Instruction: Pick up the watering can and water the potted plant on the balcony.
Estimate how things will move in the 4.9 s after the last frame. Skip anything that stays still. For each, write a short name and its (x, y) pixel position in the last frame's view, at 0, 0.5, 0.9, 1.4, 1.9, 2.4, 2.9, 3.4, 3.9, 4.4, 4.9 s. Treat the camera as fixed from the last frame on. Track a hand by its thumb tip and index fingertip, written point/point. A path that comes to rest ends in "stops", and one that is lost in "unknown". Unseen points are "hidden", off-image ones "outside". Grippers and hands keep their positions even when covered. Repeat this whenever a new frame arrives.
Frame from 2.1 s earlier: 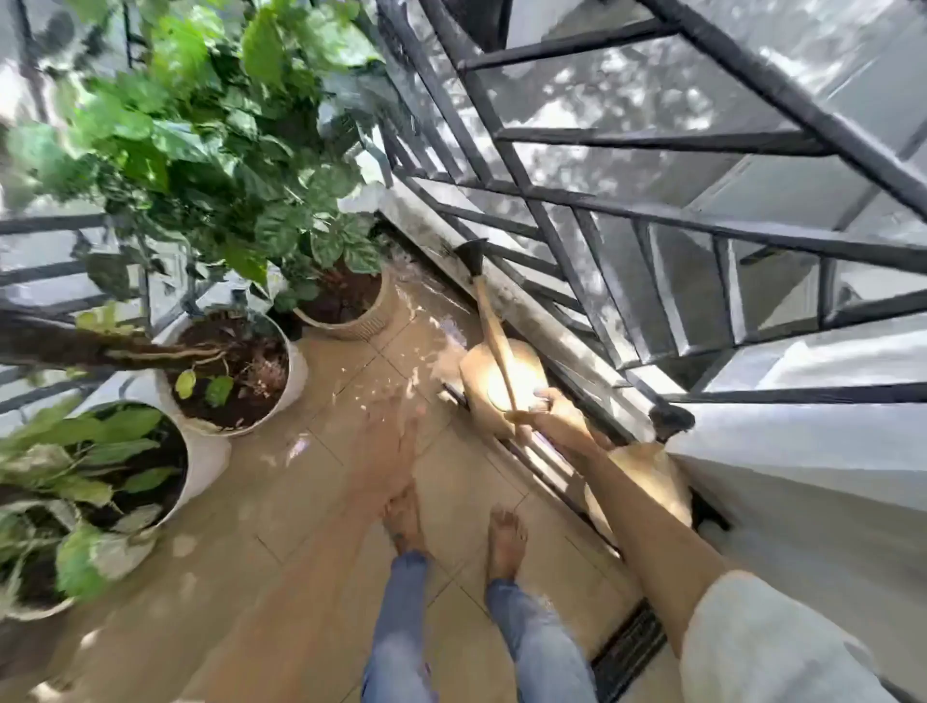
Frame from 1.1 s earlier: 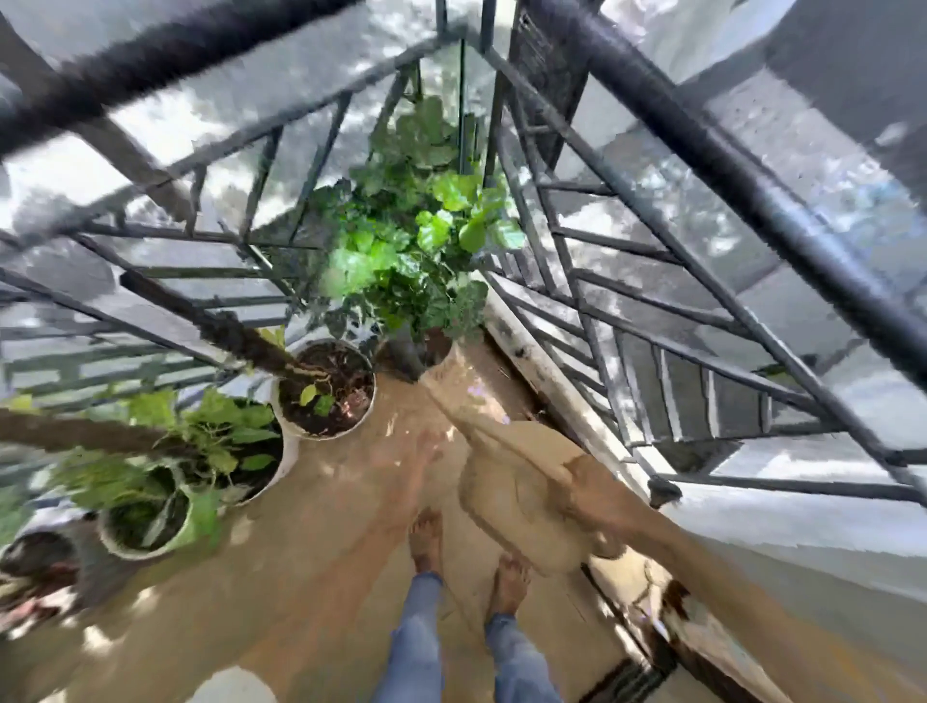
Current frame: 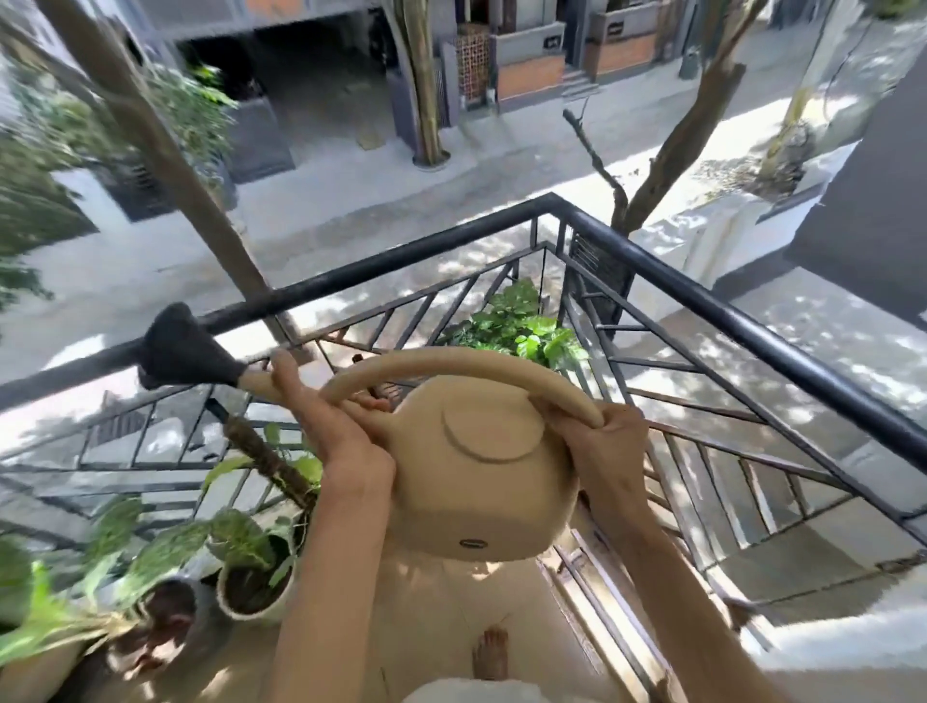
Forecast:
tan watering can: (475, 461) outside outside hidden hidden hidden hidden hidden hidden hidden hidden
left hand: (282, 352)/(346, 387) outside unknown
right hand: (538, 408)/(564, 445) (251, 694)/(340, 633) outside unknown

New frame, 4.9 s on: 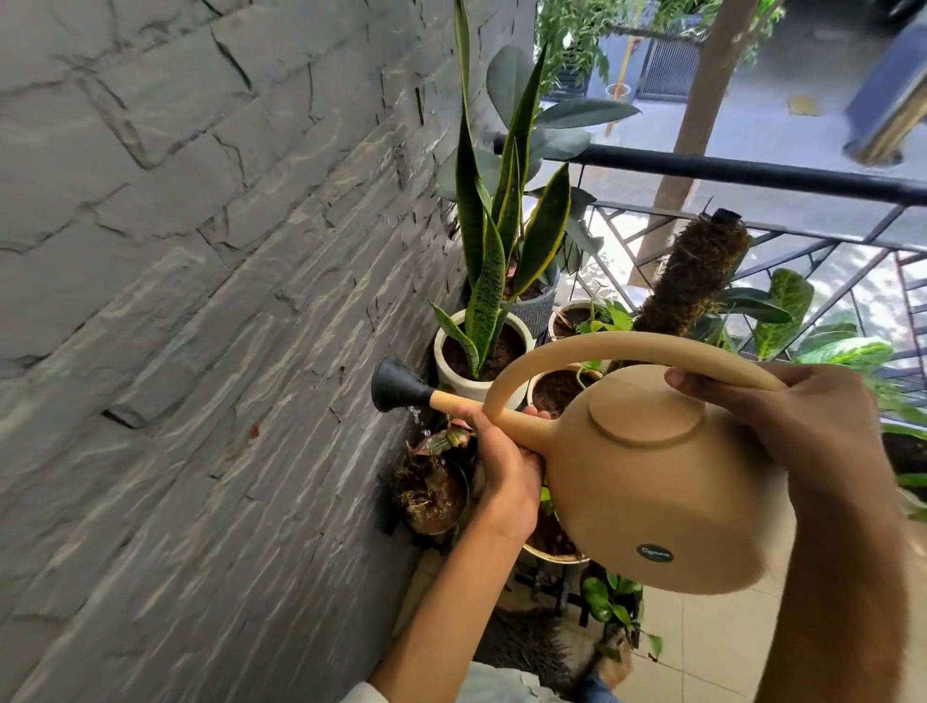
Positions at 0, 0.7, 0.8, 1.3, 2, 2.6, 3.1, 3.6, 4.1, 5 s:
tan watering can: (658, 471) hidden hidden hidden (567, 371) (551, 365) (548, 372) (619, 360) (744, 352) outside

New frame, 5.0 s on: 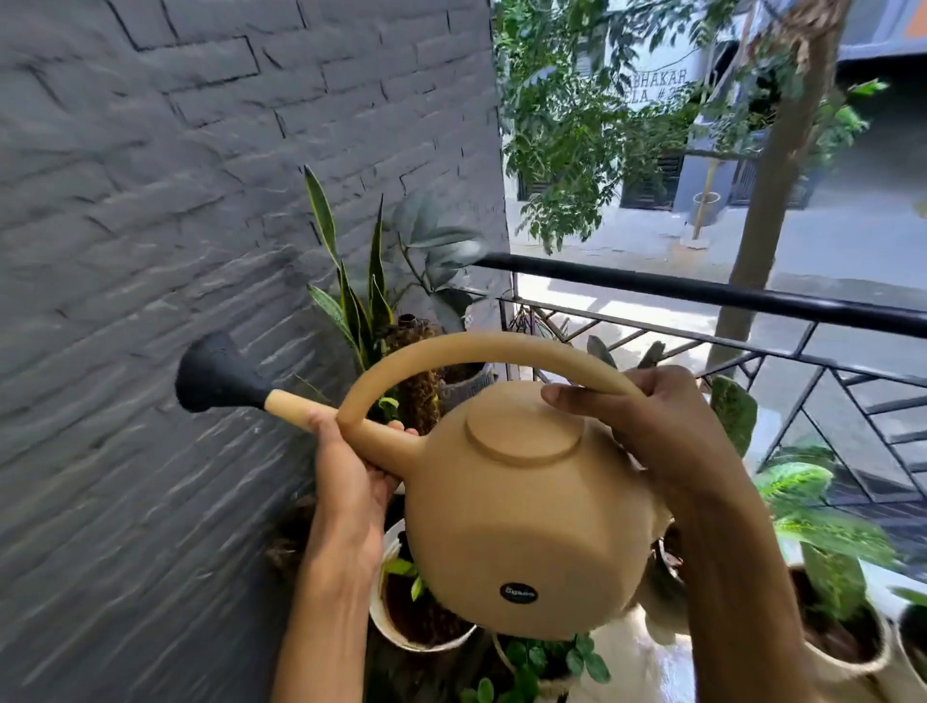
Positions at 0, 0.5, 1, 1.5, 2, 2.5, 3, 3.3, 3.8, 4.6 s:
tan watering can: (527, 502) outside (825, 566) (798, 357) (673, 298) (578, 294) (568, 293) (574, 291) (601, 283) (669, 283)
left hand: (310, 406)/(375, 414) (385, 627)/(473, 612) (530, 505)/(588, 498) (596, 332)/(636, 332) (544, 291)/(578, 295) (480, 290)/(522, 296) (483, 298)/(509, 302) (486, 295)/(513, 300) (494, 289)/(527, 293) (560, 286)/(573, 298)
right hand: (542, 396)/(604, 435) (736, 607)/(812, 633) (851, 450)/(916, 464) (827, 265)/(836, 296) (683, 223)/(711, 253) (566, 219)/(590, 251) (553, 217)/(578, 248) (562, 213)/(581, 247) (595, 211)/(619, 243) (666, 200)/(686, 238)

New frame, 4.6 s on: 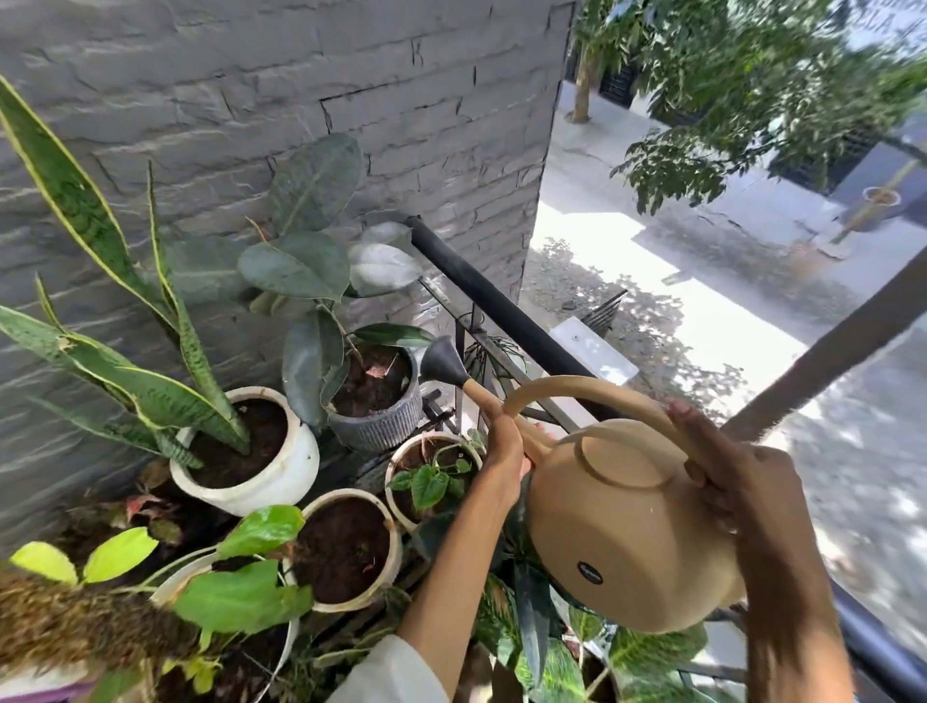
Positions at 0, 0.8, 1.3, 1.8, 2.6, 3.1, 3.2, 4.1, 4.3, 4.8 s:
tan watering can: (626, 519) (575, 500) (531, 505) (480, 518) (475, 531) (441, 692) outside outside outside outside
left hand: (484, 395)/(513, 406) (443, 391)/(487, 405) (371, 447)/(434, 448) (314, 507)/(372, 490) (297, 482)/(360, 470) (211, 628)/(295, 603) (187, 663)/(273, 631) outside/(90, 666) (9, 654)/(112, 636) outside/(73, 693)
right hand: (684, 409)/(690, 482) (617, 387)/(632, 468) (546, 391)/(585, 466) (467, 402)/(517, 466) (478, 409)/(517, 482) (421, 561)/(471, 644) (393, 592)/(448, 674) outside outside outside

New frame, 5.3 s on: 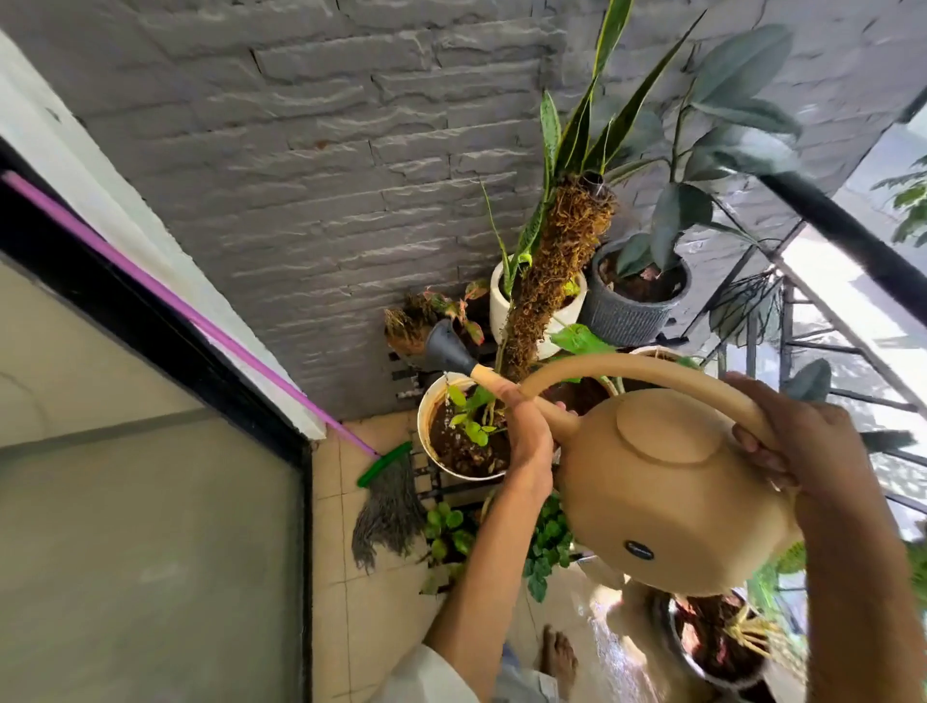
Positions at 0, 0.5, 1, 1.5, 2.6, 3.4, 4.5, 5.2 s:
tan watering can: (669, 487) (718, 525) (720, 538) (710, 538) outside outside outside outside
left hand: (504, 393)/(545, 397) (524, 448)/(554, 444) (518, 479)/(547, 466) (509, 487)/(531, 473) (670, 460)/(721, 465) (674, 439)/(718, 442) (694, 462)/(742, 460) unknown
right hand: (738, 379)/(738, 439) (788, 426)/(774, 456) (771, 427)/(781, 479) (752, 422)/(772, 475) outside outside outside outside

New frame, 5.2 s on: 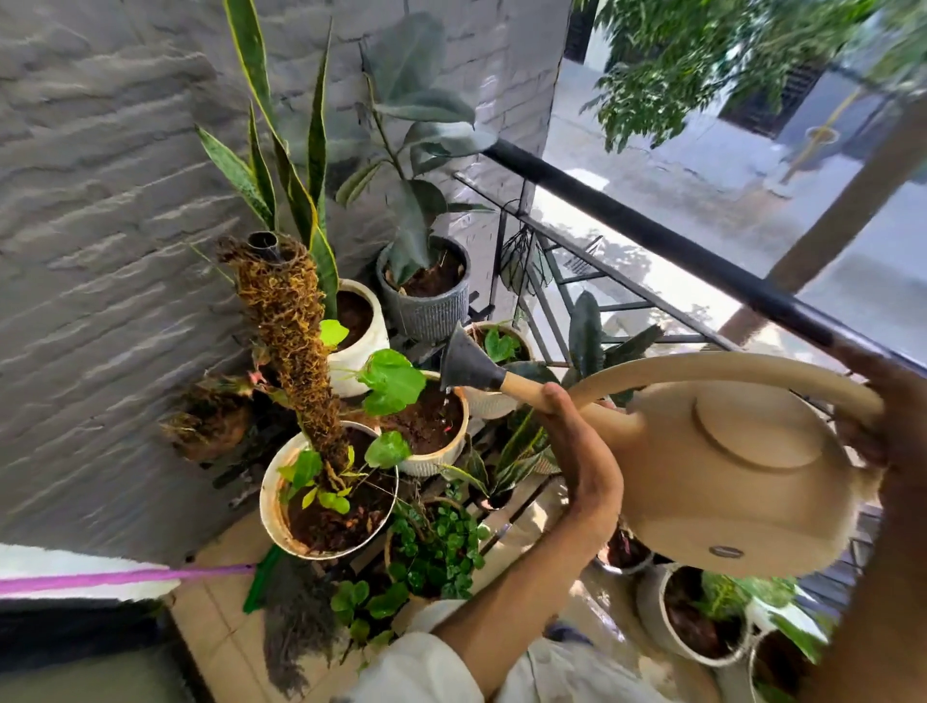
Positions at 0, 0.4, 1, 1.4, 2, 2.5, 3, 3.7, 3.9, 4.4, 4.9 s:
tan watering can: (736, 470) (798, 470) (836, 447) (834, 449) (827, 447) (810, 441) (831, 433) (915, 422) outside (895, 378) (827, 333)
right hand: (901, 482)/(880, 512) (915, 341)/(901, 391) (917, 318)/(920, 378) (913, 325)/(906, 391) (906, 321)/(891, 374) (881, 323)/(881, 366) outside outside outside outside outside/(916, 291)

